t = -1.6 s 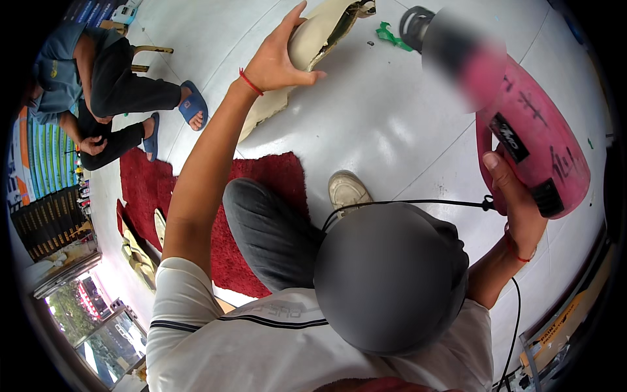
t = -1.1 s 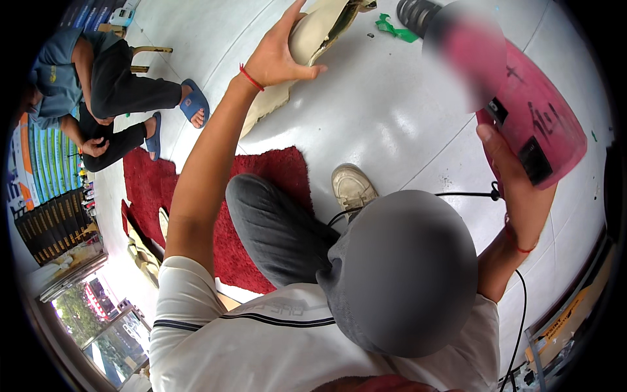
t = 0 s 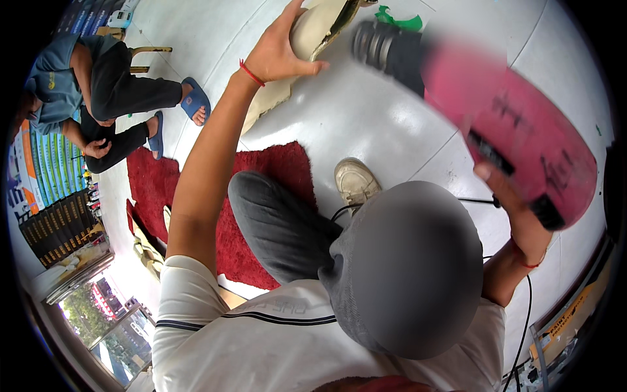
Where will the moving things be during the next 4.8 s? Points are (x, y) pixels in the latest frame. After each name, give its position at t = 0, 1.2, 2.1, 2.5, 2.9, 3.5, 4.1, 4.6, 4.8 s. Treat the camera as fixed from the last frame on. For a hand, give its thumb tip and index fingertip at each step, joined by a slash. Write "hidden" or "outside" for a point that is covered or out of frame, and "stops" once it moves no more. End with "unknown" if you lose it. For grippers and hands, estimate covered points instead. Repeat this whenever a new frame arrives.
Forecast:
pink heat gun: (498, 116) (514, 88) (501, 132) stops
beige leather seat cover: (310, 37) (315, 45) (328, 65) (337, 80) (331, 84) (328, 62) (307, 70) (307, 80) (309, 80)
left hand: (324, 66)/outside (330, 77)/(313, 1) (363, 94)/(353, 21) (387, 101)/(381, 33) (384, 101)/(378, 34) (338, 91)/(324, 14) (352, 115)/(322, 36) (363, 144)/(356, 69) (365, 125)/(358, 53)
right hand: (482, 151)/(500, 121) (491, 127)/(504, 113) (468, 137)/(464, 142) (411, 97)/(416, 90) (419, 104)/(416, 106) (440, 220)/(423, 182) (384, 35)/(358, 30) (403, 58)/(379, 50) (404, 60)/(380, 52)

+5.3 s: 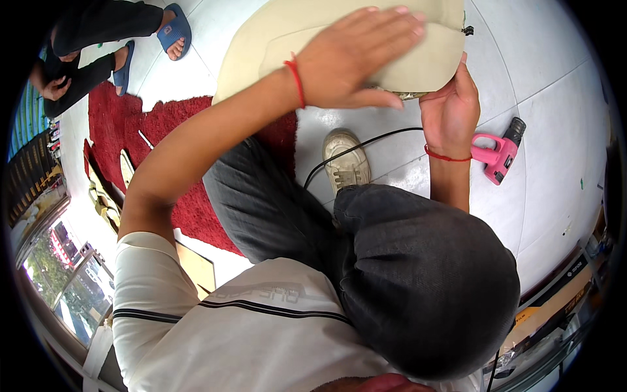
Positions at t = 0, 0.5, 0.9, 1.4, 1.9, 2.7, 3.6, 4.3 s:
beige leather seat cover: (341, 39) (342, 49) (346, 51) (345, 54) (346, 56) (347, 59) stops
left hand: (392, 113)/(420, 40) (417, 61)/(404, 10) (430, 53)/(404, 14) (440, 58)/(413, 24) (408, 78)/(388, 19) (426, 70)/(401, 22) (404, 82)/(396, 21) (422, 69)/(400, 30)

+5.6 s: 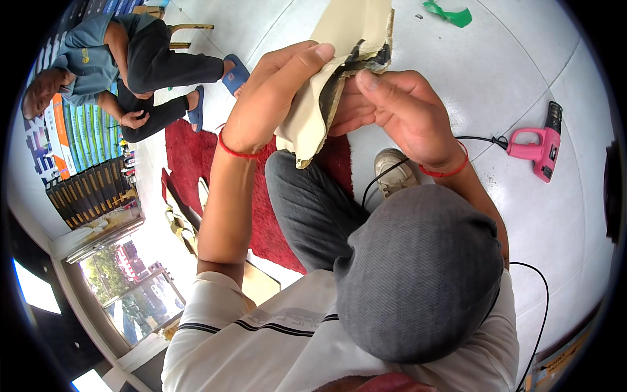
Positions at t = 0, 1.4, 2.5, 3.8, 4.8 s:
beige leather seat cover: (331, 69) (343, 65) (349, 68) (371, 82) (367, 84)
left hand: (324, 43)/(336, 71) (356, 65)/(367, 72) (393, 67)/(372, 70) (409, 114)/(418, 95) (423, 118)/(415, 111)
right hand: (366, 73)/(325, 94) (410, 67)/(366, 78) (446, 50)/(383, 63) (441, 84)/(415, 92) (441, 79)/(415, 87)

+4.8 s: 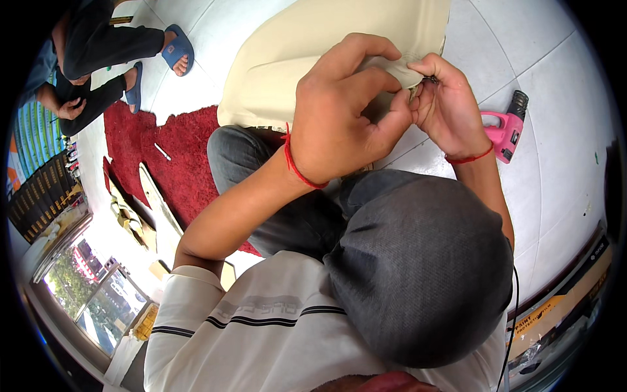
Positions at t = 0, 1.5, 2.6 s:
beige leather seat cover: (333, 54) (332, 75) (324, 79)
left hand: (399, 98)/(391, 89) (382, 96)/(362, 51) (381, 96)/(366, 37)
right hand: (420, 57)/(387, 61) (428, 55)/(397, 51) (428, 88)/(395, 68)

